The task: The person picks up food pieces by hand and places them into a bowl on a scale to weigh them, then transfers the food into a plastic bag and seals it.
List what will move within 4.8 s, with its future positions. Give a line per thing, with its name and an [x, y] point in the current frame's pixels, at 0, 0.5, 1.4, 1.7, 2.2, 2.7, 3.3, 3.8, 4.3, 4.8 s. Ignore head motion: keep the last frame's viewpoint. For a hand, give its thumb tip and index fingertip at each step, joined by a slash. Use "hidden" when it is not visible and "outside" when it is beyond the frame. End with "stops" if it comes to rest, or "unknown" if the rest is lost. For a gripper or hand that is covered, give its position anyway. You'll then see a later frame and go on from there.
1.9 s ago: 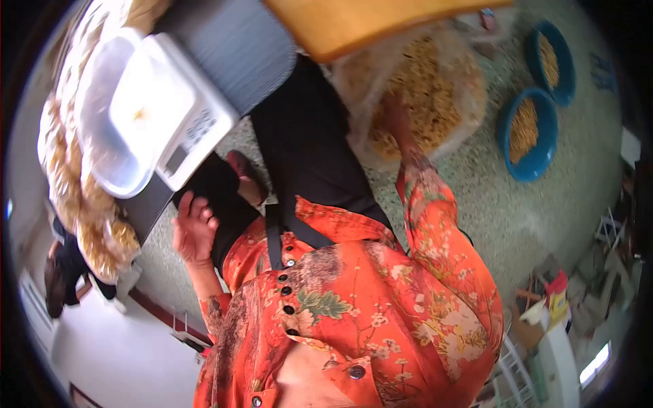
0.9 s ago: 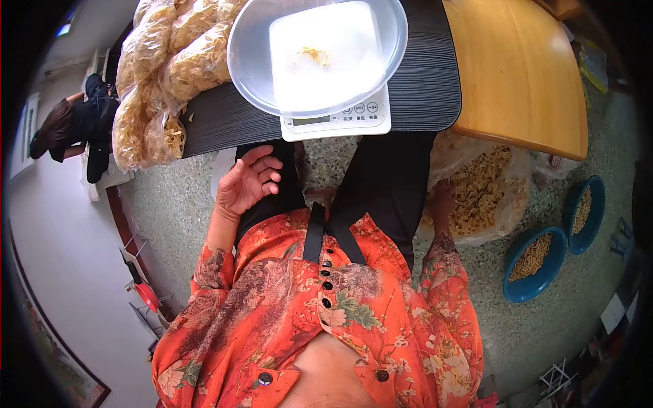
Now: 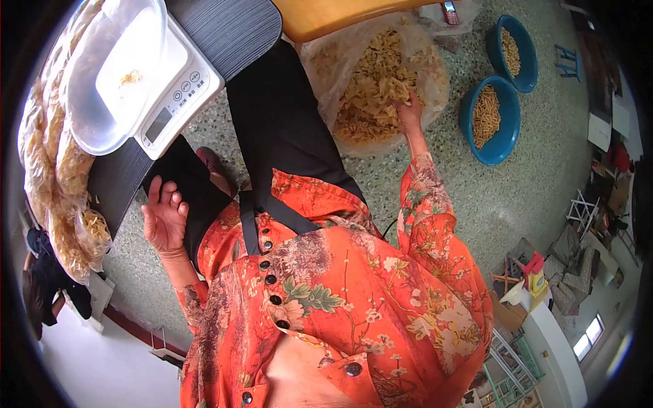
large handful of dried yellow food strips: [388, 94] [410, 90] [416, 70] [409, 45] outside hidden outside outside outside [166, 5]
left hand: [142, 210]/[158, 176] [143, 204]/[159, 173] [158, 181]/[171, 159] [155, 180]/[166, 157] [164, 172]/[174, 151] [162, 171]/[171, 150] [153, 170]/[160, 149] [158, 118]/[88, 113] [166, 67]/[155, 58] [147, 78]/[128, 69]
right hand: [389, 99]/[402, 85] [414, 92]/[424, 80] [420, 74]/[425, 55] [419, 47]/[418, 29] outside unknown

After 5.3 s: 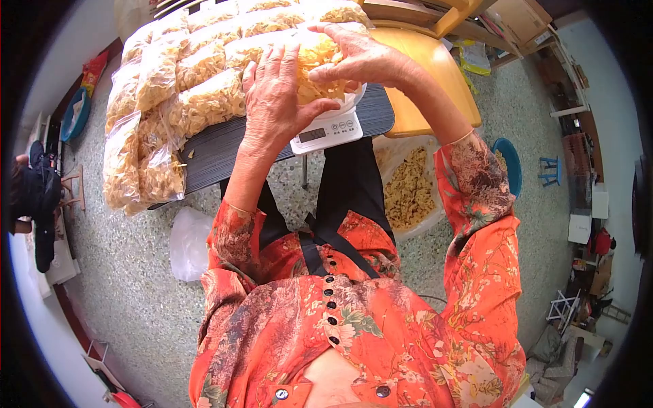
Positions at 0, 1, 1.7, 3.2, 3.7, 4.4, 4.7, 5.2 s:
large handful of dried yellow food strips: [318, 69] [318, 73] [301, 80] stops
small dried yellow food piece: hidden hidden hidden [402, 178] [410, 166] [396, 117] [388, 93] [370, 51]
left hand: [335, 104]/[296, 44] [332, 111]/[284, 43] [262, 139]/[261, 109] [321, 208]/[316, 209] [320, 208]/[315, 209] [316, 205]/[311, 204] stops
right hand: [309, 76]/[310, 30] [324, 16]/[320, 26] [366, 102]/[362, 79] [411, 172]/[402, 165] [420, 145]/[413, 147] [396, 73]/[392, 61] [380, 55]/[368, 61] [337, 50]/[340, 48]

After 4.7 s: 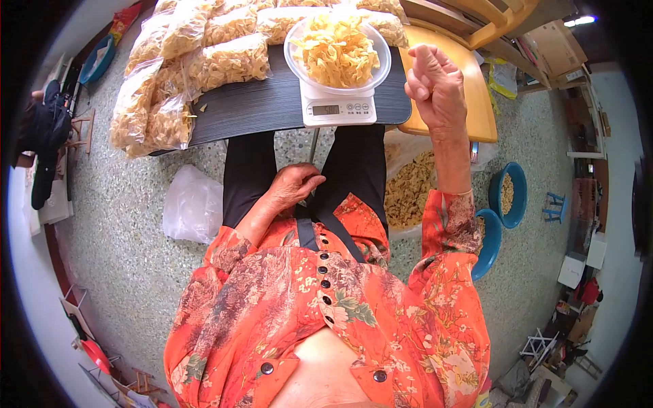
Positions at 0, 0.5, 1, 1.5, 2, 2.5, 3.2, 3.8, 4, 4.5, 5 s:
small dried yellow food piece: [421, 87] [414, 43] [396, 40] hidden hidden hidden hidden hidden hidden hidden hidden
pinch of dried yellow food strips: hidden hidden hidden hidden hidden [370, 9] [445, 129] [429, 189] [430, 191] [432, 196] hidden
right hand: [425, 50]/[411, 52] [382, 34]/[384, 33] [360, 32]/[361, 25] [325, 29]/[328, 19] [329, 37]/[343, 25] [369, 3]/[372, 12] [452, 131]/[438, 129] [434, 188]/[428, 189] [437, 191]/[430, 188] [434, 192]/[434, 185] [428, 145]/[431, 139]

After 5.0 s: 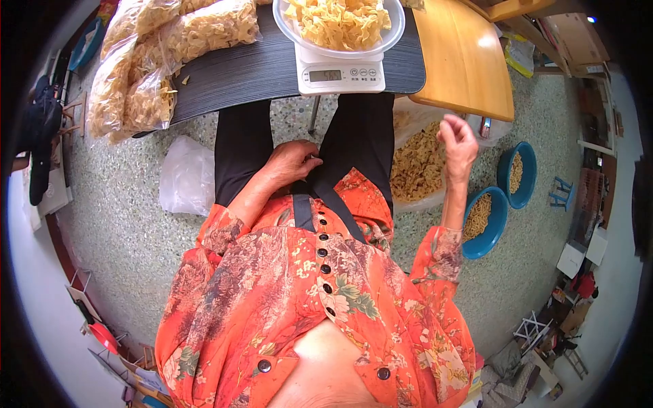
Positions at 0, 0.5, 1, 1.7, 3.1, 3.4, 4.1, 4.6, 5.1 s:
pinch of dried yellow food strips: hidden hidden hidden outside [438, 159] hidden hidden hidden hidden
left hand: [318, 163]/[313, 156] [313, 161]/[307, 155] [313, 167]/[307, 162] [311, 169]/[305, 162] [307, 160]/[301, 156] [182, 152]/[182, 151] [201, 191]/[204, 192] [194, 184]/[184, 181] [173, 180]/[169, 187]
right hand: [442, 123]/[445, 116] outside outside outside [445, 162]/[447, 157] [415, 182]/[415, 183] [249, 159]/[249, 162] [211, 161]/[212, 162] [401, 167]/[401, 161]

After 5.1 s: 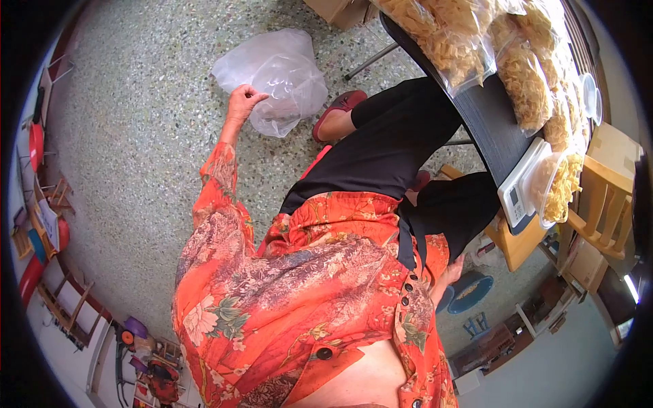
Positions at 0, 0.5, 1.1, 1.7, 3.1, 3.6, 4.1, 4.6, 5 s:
small clear plastic bag: [271, 90] [246, 65] [258, 79] [433, 193] [455, 229] [452, 224] [446, 219] stops
left hand: [266, 95]/[257, 98] [238, 71]/[237, 75] [230, 80]/[227, 78] [418, 182]/[415, 183] [459, 204]/[457, 208] [457, 201]/[453, 204] [454, 191]/[451, 197] [452, 185]/[451, 193] [453, 184]/[453, 191]
right hand: [441, 231]/[443, 227] [506, 238]/[508, 237] [510, 240]/[513, 237] [574, 228]/[574, 223] [589, 246]/[586, 241] [596, 263]/[591, 254] [595, 265]/[589, 255] [592, 258]/[588, 250] [599, 257]/[604, 240]

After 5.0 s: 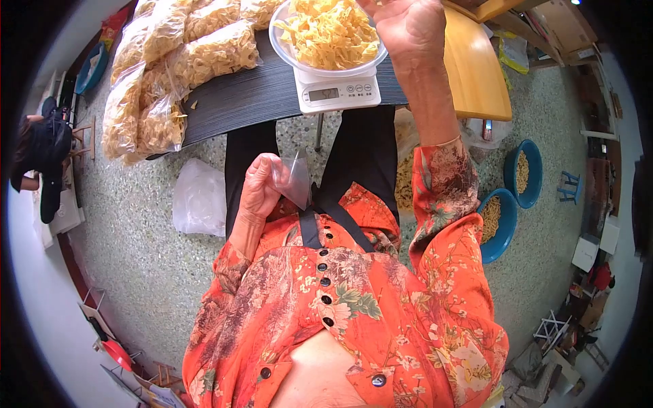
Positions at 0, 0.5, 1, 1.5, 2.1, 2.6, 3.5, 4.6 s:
small bunch of dried yellow food strips: hidden [403, 29] [360, 17] outside [404, 25] [406, 37] [381, 61] [409, 46]
left hand: [262, 158]/[275, 161] [259, 159]/[271, 162] [265, 157]/[276, 162] [269, 155]/[280, 159] [271, 158]/[281, 160] stops
right hand: outside outside [328, 23]/[344, 19] outside outside [415, 15]/[403, 13] [364, 68]/[365, 54] [414, 22]/[398, 20]

